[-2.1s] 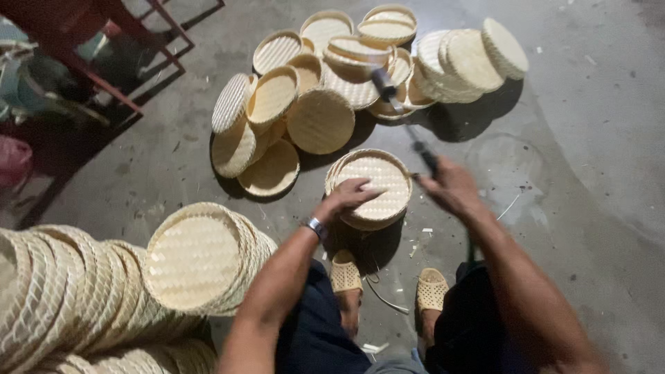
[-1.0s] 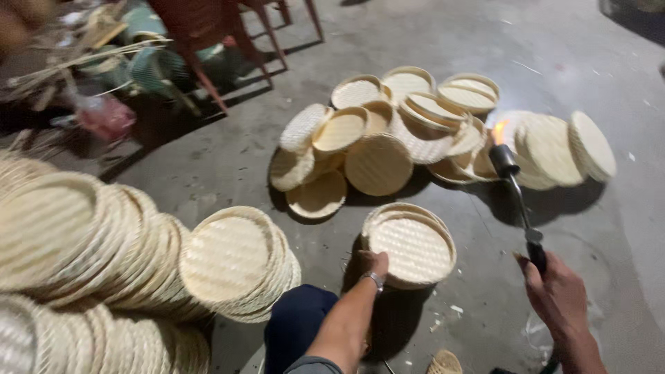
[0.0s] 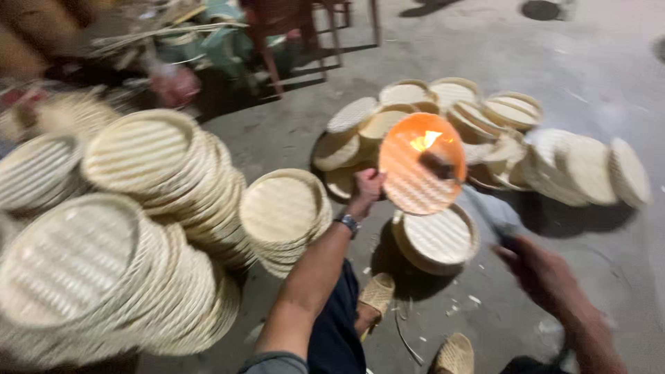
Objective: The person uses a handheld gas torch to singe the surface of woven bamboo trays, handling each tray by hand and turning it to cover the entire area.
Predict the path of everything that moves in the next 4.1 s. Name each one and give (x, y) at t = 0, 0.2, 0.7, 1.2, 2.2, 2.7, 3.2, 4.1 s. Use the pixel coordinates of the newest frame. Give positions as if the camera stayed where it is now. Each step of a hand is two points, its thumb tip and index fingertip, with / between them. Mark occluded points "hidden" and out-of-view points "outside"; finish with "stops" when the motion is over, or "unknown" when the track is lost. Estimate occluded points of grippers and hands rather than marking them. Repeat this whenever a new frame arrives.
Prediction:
gas torch with green hose: (480, 208) (468, 192) (481, 176) (498, 196) (465, 213) (499, 207) (481, 210) (489, 188)
round woven bamboo tray: (421, 164) (424, 163) (419, 160) (412, 144) (411, 138) (411, 154) (410, 150) (407, 147)
left hand: (387, 170)/(381, 181) (388, 168)/(385, 177) (383, 168)/(378, 178) (371, 161)/(375, 161) (368, 159)/(372, 161) (367, 158)/(372, 157) (367, 165)/(369, 162) (366, 164)/(368, 157)
right hand: (521, 235)/(503, 249) (489, 235)/(490, 232) (483, 215)/(495, 216) (506, 239)/(513, 241) (493, 254)/(488, 253) (504, 251)/(505, 246) (493, 260)/(488, 258) (494, 236)/(488, 241)

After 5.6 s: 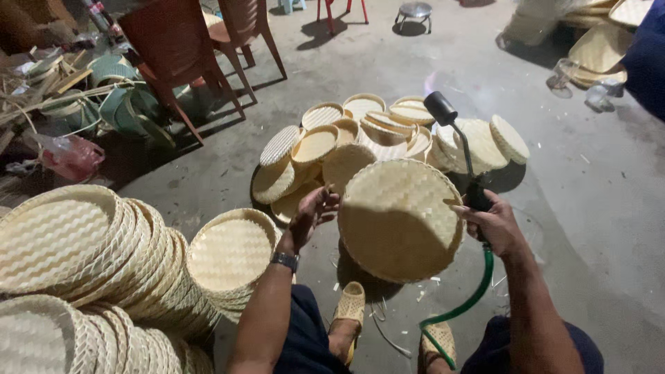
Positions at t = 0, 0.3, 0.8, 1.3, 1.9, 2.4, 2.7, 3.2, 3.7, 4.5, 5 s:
gas torch with green hose: (467, 156) (441, 173) (433, 185) (392, 221) (399, 215) (400, 209) (401, 201) (400, 185) (386, 204) (386, 224) (434, 206)
round woven bamboo tray: (401, 220) (400, 255) (376, 212) (323, 167) (306, 166) (308, 173) (314, 177) (326, 189) (337, 198) (336, 197) (351, 212)
left hand: (321, 189)/(331, 184) (348, 196)/(358, 192) (335, 191)/(340, 192) (284, 180)/(287, 178) (269, 183)/(269, 178) (268, 184)/(270, 184) (273, 184)/(272, 178) (284, 182)/(283, 182) (301, 182)/(302, 171) (315, 205)/(308, 179) (329, 221)/(328, 193)
right hand: (457, 209)/(464, 206) (451, 229)/(452, 220) (451, 226)/(446, 230) (418, 260)/(409, 252) (420, 250)/(417, 245) (423, 244)/(420, 240) (424, 231)/(430, 238) (419, 213)/(422, 217) (411, 231)/(412, 236) (418, 242)/(419, 254) (457, 239)/(460, 253)

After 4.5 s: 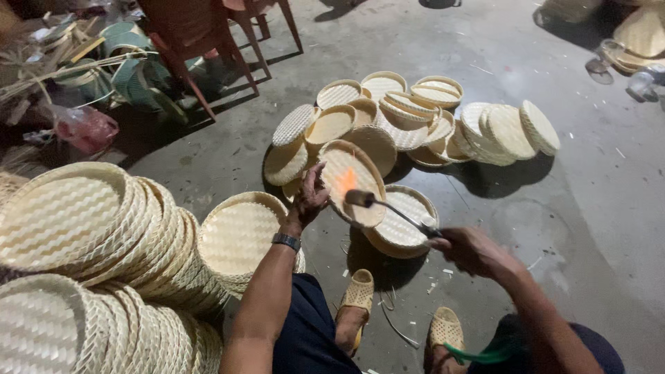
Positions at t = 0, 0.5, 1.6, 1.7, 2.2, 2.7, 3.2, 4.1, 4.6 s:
gas torch with green hose: (402, 215) (454, 198) (407, 196) (397, 203) (382, 219) (390, 201) (415, 174) (393, 220) (408, 200)
round woven bamboo tray: (351, 183) (365, 199) (345, 190) (347, 190) (332, 172) (330, 170) (330, 163) (310, 151) (320, 157)
left hand: (328, 190)/(323, 163) (341, 207)/(342, 178) (311, 175)/(319, 179) (310, 175)/(320, 177) (295, 173)/(301, 164) (291, 172)/(297, 160) (287, 173)/(293, 160) (266, 171)/(271, 158) (280, 170)/(283, 160)
right hand: (435, 236)/(435, 247) (477, 234)/(479, 249) (431, 234)/(425, 233) (428, 236)/(421, 236) (417, 251)/(411, 253) (421, 235)/(418, 232) (438, 207)/(441, 214) (436, 250)/(430, 251) (436, 234)/(429, 228)

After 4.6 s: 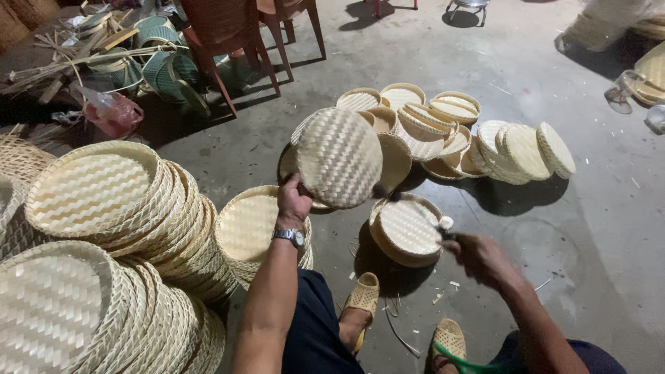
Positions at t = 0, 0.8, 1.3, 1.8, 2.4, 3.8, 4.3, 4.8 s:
gas torch with green hose: (421, 208) (494, 197) (491, 199) (502, 193) (504, 191) (420, 206) (409, 208) (417, 200)
round woven bamboo tray: (339, 158) (273, 195) (260, 222) stops
round woven bamboo tray: (410, 225) (410, 225) (410, 225) (410, 225) (408, 228) (341, 132) (326, 137) (331, 142)
left hand: (297, 168)/(300, 158) (295, 222)/(301, 217) (286, 255)/(290, 245) (291, 249)/(282, 246) (394, 240)/(369, 230) (319, 171)/(311, 169) (304, 174)/(295, 176) (305, 173)/(300, 170)
right hand: (447, 243)/(440, 237) (522, 243)/(518, 240) (520, 245)/(524, 253) (524, 236)/(528, 257) (511, 229)/(508, 245) (440, 249)/(439, 234) (430, 243)/(428, 234) (438, 230)/(440, 220)

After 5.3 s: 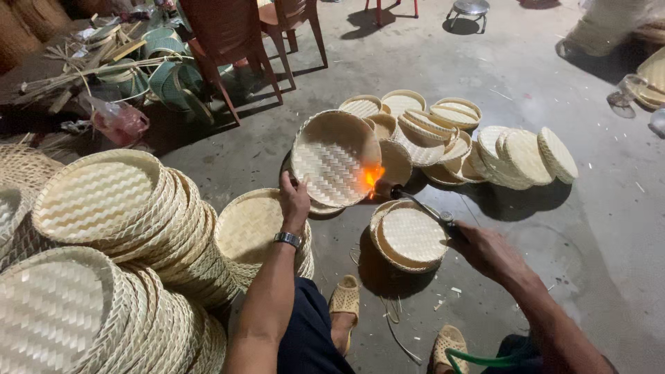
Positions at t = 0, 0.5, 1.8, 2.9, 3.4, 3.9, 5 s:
gas torch with green hose: (424, 207) (432, 204) (425, 190) (484, 149) (448, 168) (437, 194) (408, 208)
round woven bamboo tray: (336, 159) (341, 172) (358, 189) (397, 178) (410, 251) (380, 196) (312, 158)
left hand: (304, 179)/(292, 172) (305, 182)/(296, 169) (323, 184)/(320, 174) (354, 213)/(359, 202) (375, 206)/(370, 179) (331, 175)/(337, 170) (267, 174)/(271, 169)
right hand: (450, 238)/(453, 229) (456, 235)/(462, 230) (437, 225)/(446, 219) (455, 192)/(459, 196) (459, 230)/(460, 220) (461, 240)/(453, 238) (431, 248)/(434, 245)

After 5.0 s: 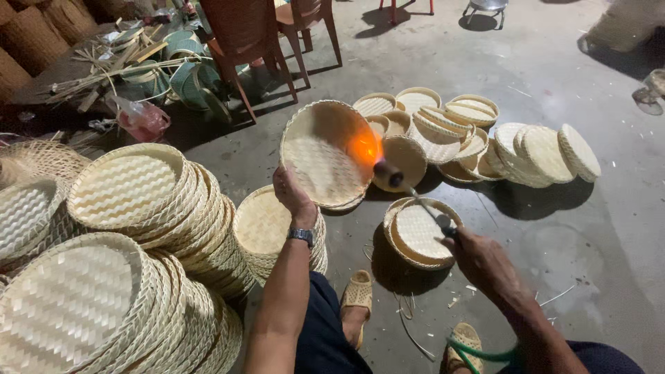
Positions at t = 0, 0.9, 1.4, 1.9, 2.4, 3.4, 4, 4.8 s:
gas torch with green hose: (423, 204) (434, 189) (439, 192) (403, 185) (485, 194) (465, 222) (442, 216) (460, 207)
round woven bamboo tray: (327, 154) (333, 163) (345, 178) (361, 195) (376, 220) (385, 199) (373, 206) (363, 189)
left hand: (283, 169)/(287, 165) (289, 168)/(292, 172) (300, 166)/(305, 173) (321, 166)/(320, 168) (364, 212)/(357, 186) (369, 215)/(375, 199) (356, 190)/(349, 194) (322, 178)/(331, 177)
right hand: (446, 244)/(448, 242) (454, 229)/(458, 232) (457, 226)/(460, 228) (433, 219)/(432, 213) (508, 234)/(501, 239) (494, 253)/(496, 268) (478, 257)/(473, 262) (485, 244)/(482, 257)

